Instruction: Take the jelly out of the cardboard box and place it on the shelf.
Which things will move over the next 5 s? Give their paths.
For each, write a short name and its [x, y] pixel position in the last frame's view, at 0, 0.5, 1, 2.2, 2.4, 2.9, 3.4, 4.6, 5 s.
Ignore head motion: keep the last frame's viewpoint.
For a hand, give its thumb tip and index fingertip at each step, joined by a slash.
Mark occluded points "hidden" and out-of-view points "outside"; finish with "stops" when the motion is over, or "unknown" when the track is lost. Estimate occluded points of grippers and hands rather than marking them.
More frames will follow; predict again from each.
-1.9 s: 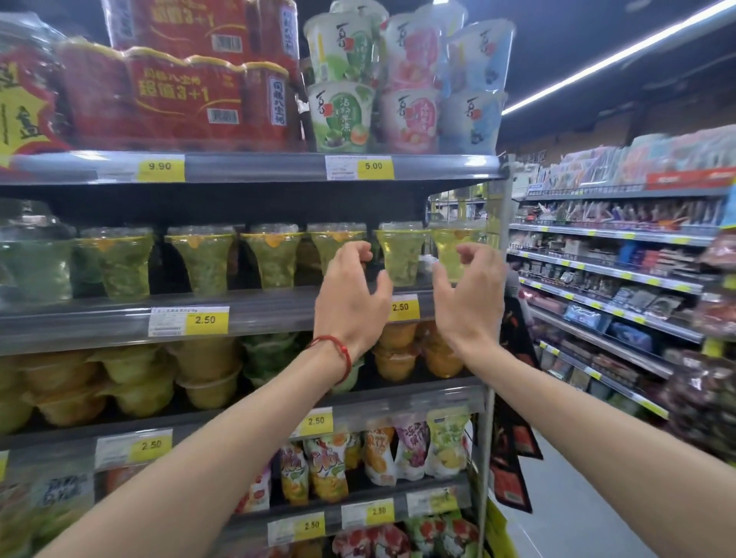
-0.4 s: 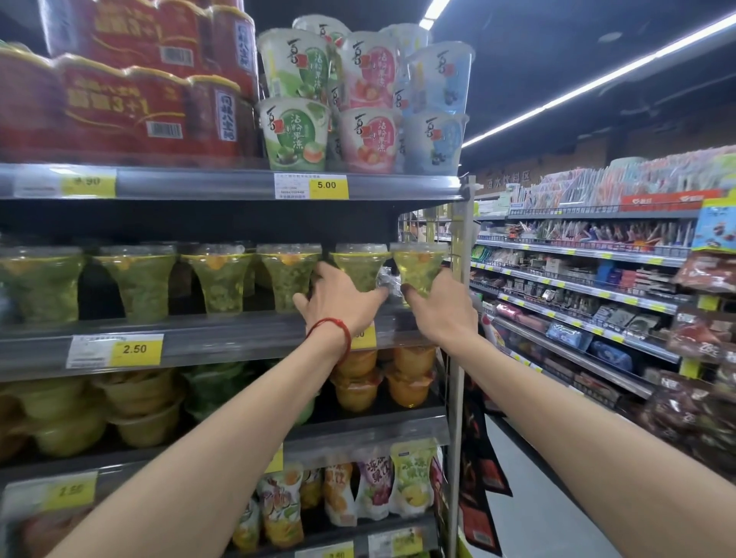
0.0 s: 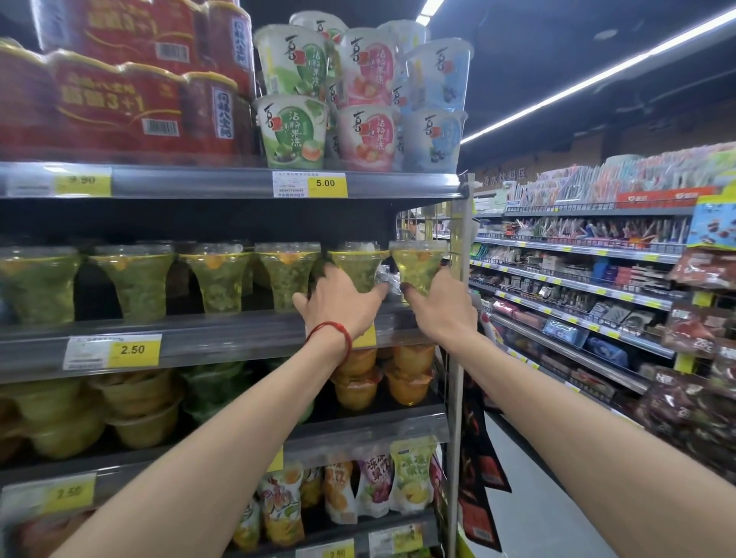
left hand: [381, 277]/[339, 278] [387, 280]/[350, 289] [374, 284]/[345, 292] [364, 286]/[336, 280] [362, 302]/[336, 264] [350, 399]/[321, 366] [381, 376]/[338, 361] [372, 371]/[340, 360] [287, 420]/[282, 396]
right hand: [406, 281]/[431, 284] [406, 281]/[430, 284] [406, 283]/[430, 286] [404, 276]/[426, 286] [409, 296]/[441, 277] [387, 389]/[434, 358] [392, 364]/[421, 342] [393, 370]/[427, 348] [333, 412]/[359, 384]

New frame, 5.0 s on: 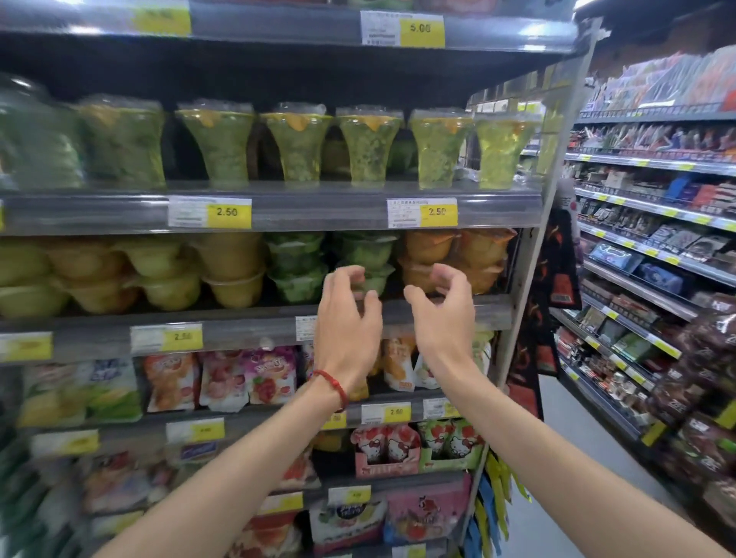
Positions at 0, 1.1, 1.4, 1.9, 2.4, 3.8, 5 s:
left hand: [372, 288]/[366, 267] [311, 254]/[276, 242] [312, 256]/[277, 247] [296, 278]/[259, 249] [153, 304]/[126, 277] [160, 260]/[142, 256] [13, 273]/outside
right hand: [412, 285]/[436, 264] [330, 274]/[374, 244] [328, 272]/[373, 245] [344, 285]/[385, 260] [214, 299]/[259, 263] [203, 269]/[252, 241] [40, 287]/[113, 249]

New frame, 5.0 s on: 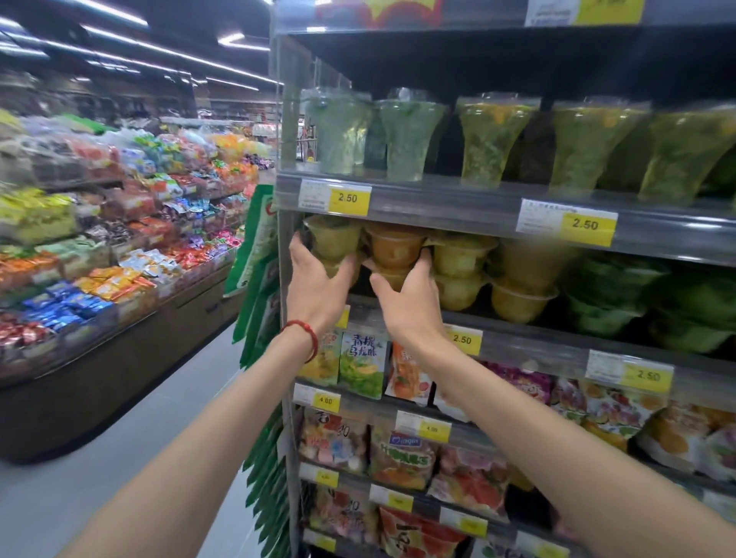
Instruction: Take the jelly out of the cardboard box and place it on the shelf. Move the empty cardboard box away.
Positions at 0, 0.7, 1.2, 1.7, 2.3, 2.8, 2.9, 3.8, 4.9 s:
left hand: [353, 252]/[300, 229] [351, 241]/[317, 224] [350, 242]/[315, 226] [352, 247]/[316, 228] [308, 324]/[287, 305] [232, 523]/[217, 506] outside outside outside
right hand: [376, 269]/[422, 242] [383, 254]/[407, 247] [383, 252]/[411, 246] [374, 260]/[419, 237] [373, 321]/[373, 302] [307, 459]/[286, 471] [297, 499]/[278, 510] outside outside

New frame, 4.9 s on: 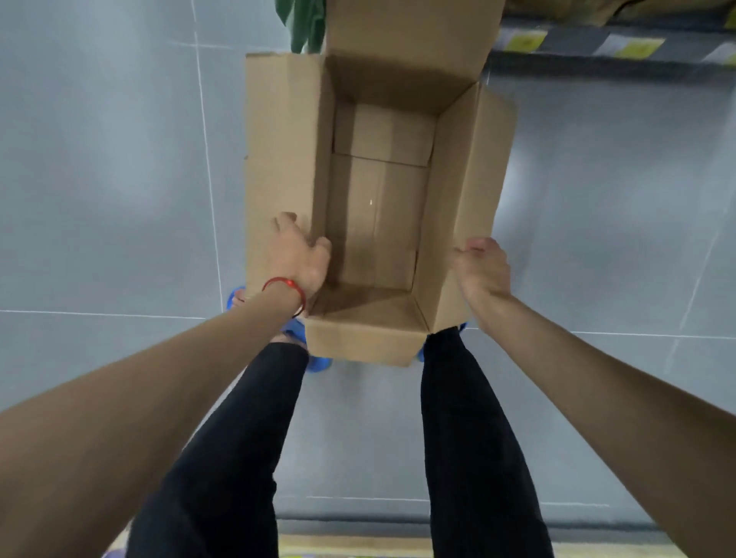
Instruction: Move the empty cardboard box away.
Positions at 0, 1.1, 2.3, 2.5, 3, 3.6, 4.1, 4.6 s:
open brown cardboard box: [377, 201] [366, 305] outside outside hidden hidden hidden outside
left hand: [324, 238]/[297, 222] [282, 366]/[262, 330] outside unknown
right hand: [452, 253]/[465, 243] [447, 329]/[463, 311] unknown

